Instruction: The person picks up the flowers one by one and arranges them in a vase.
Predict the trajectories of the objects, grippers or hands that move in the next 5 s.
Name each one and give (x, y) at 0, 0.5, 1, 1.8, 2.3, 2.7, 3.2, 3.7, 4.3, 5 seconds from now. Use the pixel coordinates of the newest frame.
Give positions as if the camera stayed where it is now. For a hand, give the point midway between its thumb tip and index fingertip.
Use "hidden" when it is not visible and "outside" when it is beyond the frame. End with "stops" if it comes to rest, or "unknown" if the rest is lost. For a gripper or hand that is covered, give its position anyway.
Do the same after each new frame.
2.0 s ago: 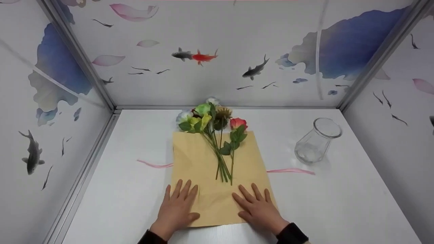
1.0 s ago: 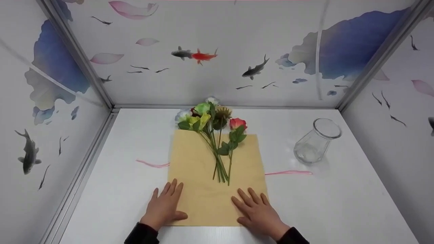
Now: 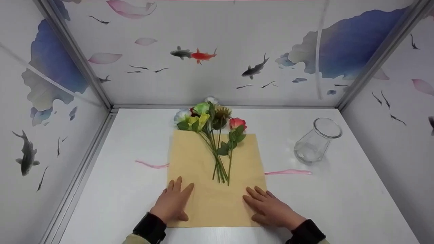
clear glass vase: (317, 142) (317, 142) (317, 142) (317, 142) (317, 142) (317, 141) (314, 141) (305, 142) (288, 145) (275, 147)
right hand: (251, 206) (283, 185) (345, 156) (333, 142) unknown

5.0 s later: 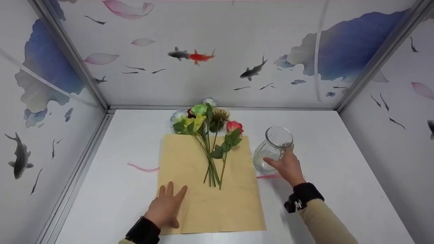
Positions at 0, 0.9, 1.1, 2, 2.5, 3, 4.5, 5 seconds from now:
clear glass vase: (273, 150) (264, 152) stops
left hand: (185, 206) (178, 206) (176, 206) (178, 195) (197, 169) (212, 158) (226, 160) (227, 160)
right hand: (278, 151) (271, 152) stops

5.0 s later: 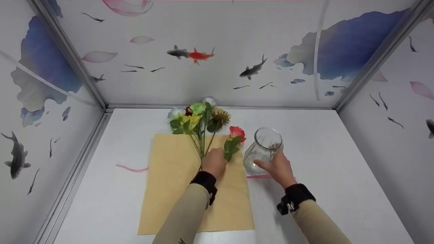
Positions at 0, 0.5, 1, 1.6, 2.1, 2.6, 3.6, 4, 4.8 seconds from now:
coral pink rose: (229, 149) (229, 143) (226, 134) (220, 124) (219, 111) (223, 102) (245, 116) (247, 117) (254, 128)
left hand: (227, 159) (229, 155) (231, 146) (233, 134) (236, 121) (241, 111) (253, 121) (257, 129) (259, 134)

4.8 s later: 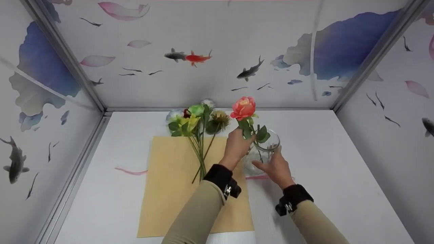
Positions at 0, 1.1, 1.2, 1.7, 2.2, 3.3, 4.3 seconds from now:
pale yellow sunflower: (214, 134) (214, 134) (214, 134) (214, 134) (217, 134) (222, 136) (226, 142)
left hand: (257, 135) (225, 141) (223, 142) (219, 146) (218, 148) (215, 154) (213, 155)

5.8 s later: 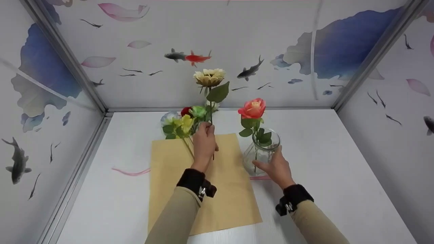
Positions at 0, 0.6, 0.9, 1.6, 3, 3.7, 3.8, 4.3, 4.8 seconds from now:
pale yellow sunflower: (211, 103) (217, 98) (222, 94) (237, 86) (249, 79) (267, 99) (267, 103) (268, 111) (276, 116)
left hand: (218, 127) (226, 124) (234, 123) (251, 119) (260, 112) (267, 127) (266, 128) (265, 134) (267, 137)

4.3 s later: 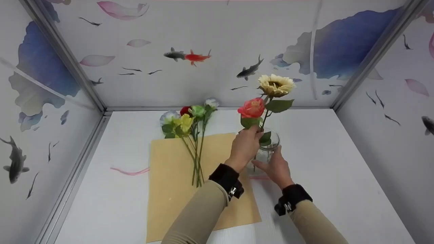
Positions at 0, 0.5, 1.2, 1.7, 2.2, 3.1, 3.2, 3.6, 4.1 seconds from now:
pale yellow sunflower: (268, 110) (276, 115) (282, 124) (293, 135) stops
left hand: (265, 134) (266, 137) (267, 141) (267, 141) (263, 142) (235, 142) (231, 142) (219, 142) (213, 147)

